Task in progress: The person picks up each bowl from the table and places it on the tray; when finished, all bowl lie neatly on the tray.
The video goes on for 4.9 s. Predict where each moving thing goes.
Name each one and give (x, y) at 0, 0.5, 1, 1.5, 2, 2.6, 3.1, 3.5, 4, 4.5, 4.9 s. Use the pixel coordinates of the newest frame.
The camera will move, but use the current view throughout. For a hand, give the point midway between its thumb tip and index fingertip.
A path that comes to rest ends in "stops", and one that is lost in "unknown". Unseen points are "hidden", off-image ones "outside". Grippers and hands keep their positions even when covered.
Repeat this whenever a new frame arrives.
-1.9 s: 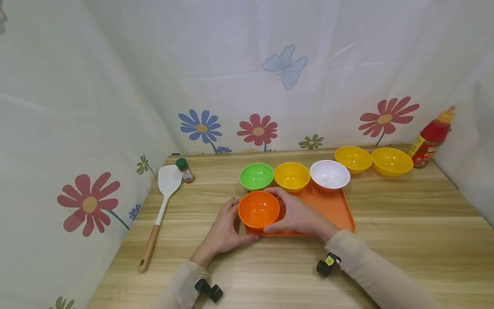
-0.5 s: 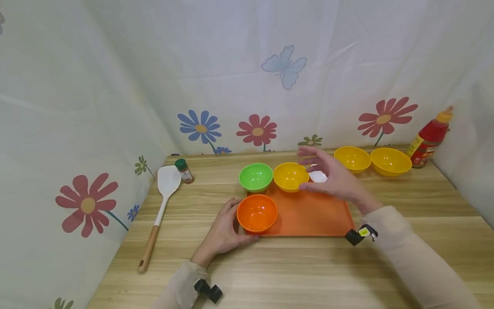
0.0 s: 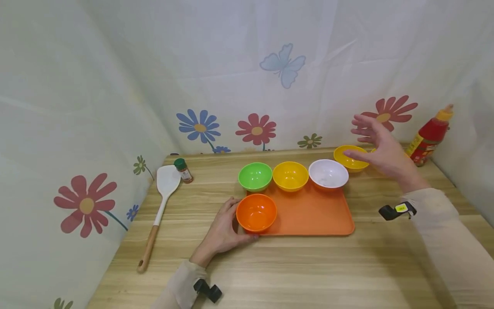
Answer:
yellow bowl: (390, 161) (390, 161) (390, 161) (390, 161) (390, 160) (392, 154) (383, 144) (370, 148) (350, 158) (332, 169) (314, 183)
right hand: (341, 135) (370, 128) (389, 139) (391, 155) (386, 159) (388, 151) (377, 143) (364, 148) (345, 158) (326, 169) (311, 183)

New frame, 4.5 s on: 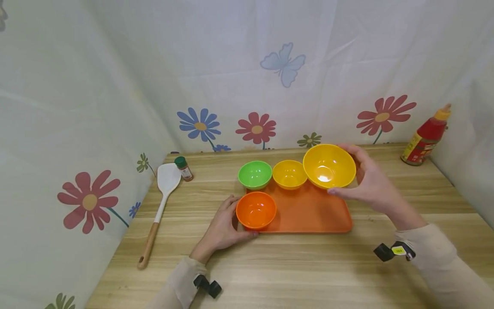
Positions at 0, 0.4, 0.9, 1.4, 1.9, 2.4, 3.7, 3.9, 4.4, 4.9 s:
yellow bowl: (330, 167) (313, 181) (302, 197) (298, 208) stops
right hand: (325, 167) (309, 181) (299, 196) (295, 206) (296, 207) (298, 201) (354, 138) (359, 142) (358, 153) (351, 155)

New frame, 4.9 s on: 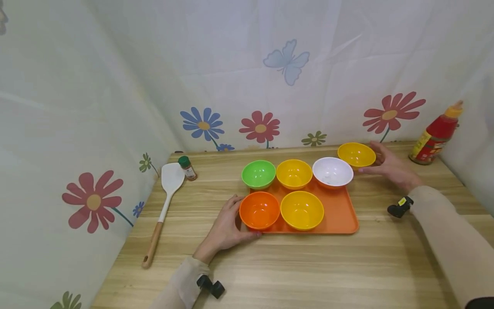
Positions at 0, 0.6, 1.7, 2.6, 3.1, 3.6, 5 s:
yellow bowl: (357, 156) (359, 155) (373, 155) (363, 174) (357, 188) (350, 202) (344, 211)
right hand: (356, 154) (354, 154) (368, 154) (358, 173) (352, 185) (346, 197) (340, 206)

